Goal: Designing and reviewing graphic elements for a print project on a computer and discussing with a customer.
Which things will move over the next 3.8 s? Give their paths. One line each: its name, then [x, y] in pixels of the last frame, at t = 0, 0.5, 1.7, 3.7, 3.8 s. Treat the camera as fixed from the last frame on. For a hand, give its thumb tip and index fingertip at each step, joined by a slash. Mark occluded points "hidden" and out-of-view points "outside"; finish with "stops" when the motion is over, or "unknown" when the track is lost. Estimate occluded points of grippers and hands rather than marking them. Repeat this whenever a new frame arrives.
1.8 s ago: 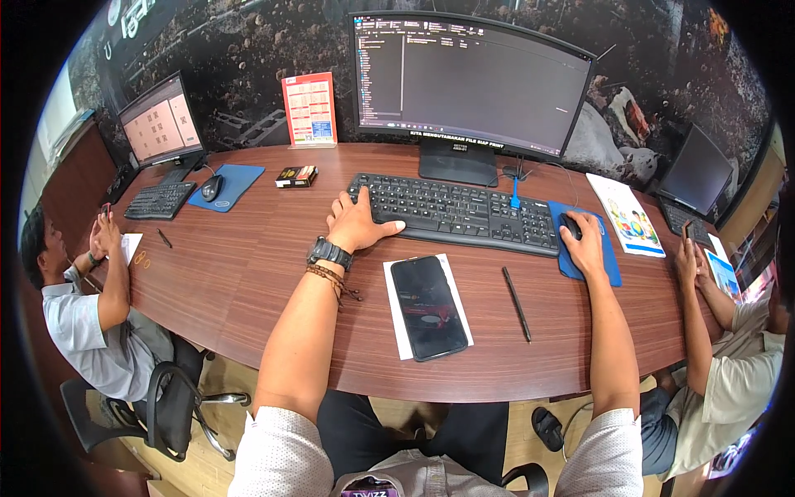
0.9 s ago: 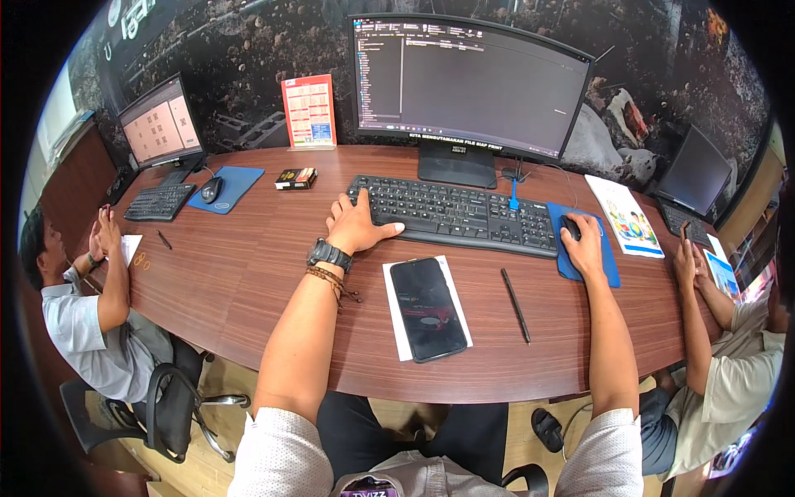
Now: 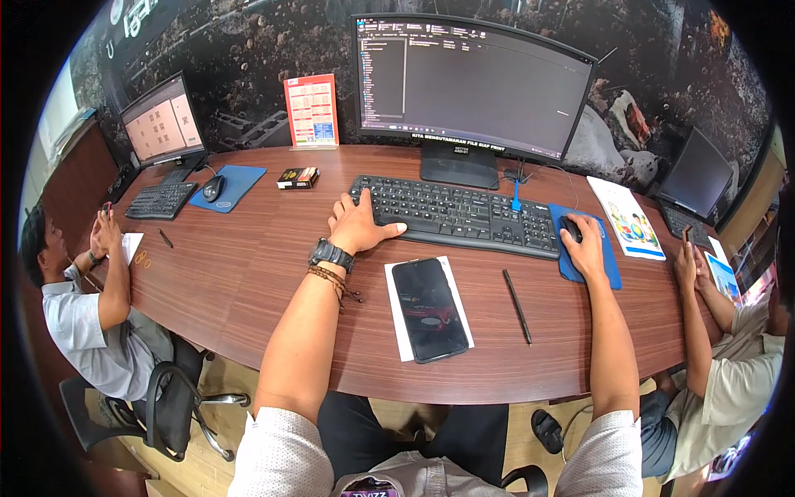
left hand: [404, 233]/[363, 192] [404, 233]/[362, 191] [383, 228]/[351, 187] [381, 229]/[346, 191] [394, 229]/[359, 197]
right hand: [565, 233]/[571, 217] [565, 232]/[571, 216] [554, 229]/[561, 214] [563, 242]/[569, 232] [570, 224]/[579, 212]

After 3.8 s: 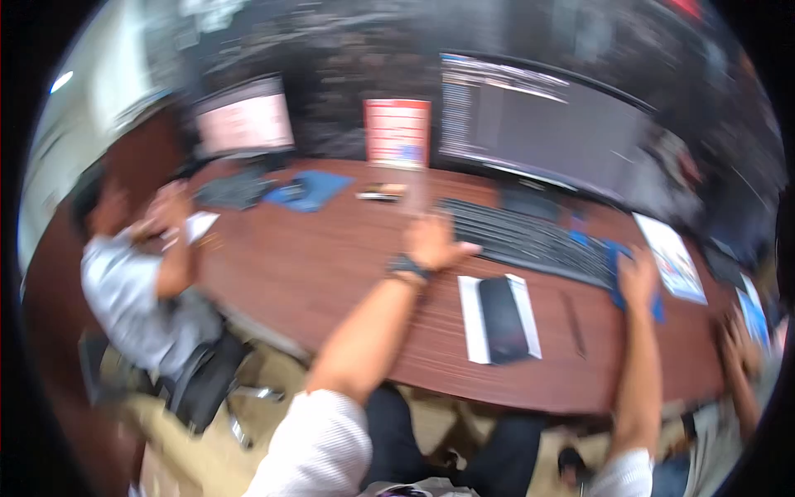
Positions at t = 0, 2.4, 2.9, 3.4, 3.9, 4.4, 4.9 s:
black computer mouse: [627, 266] [645, 279] [632, 276] [631, 266] stops
left hand: [477, 250]/[446, 216] outside unknown
right hand: [627, 260]/[635, 250] [613, 321]/[627, 310] [619, 281]/[631, 266] [630, 265]/[638, 255] [623, 265]/[632, 253] stops

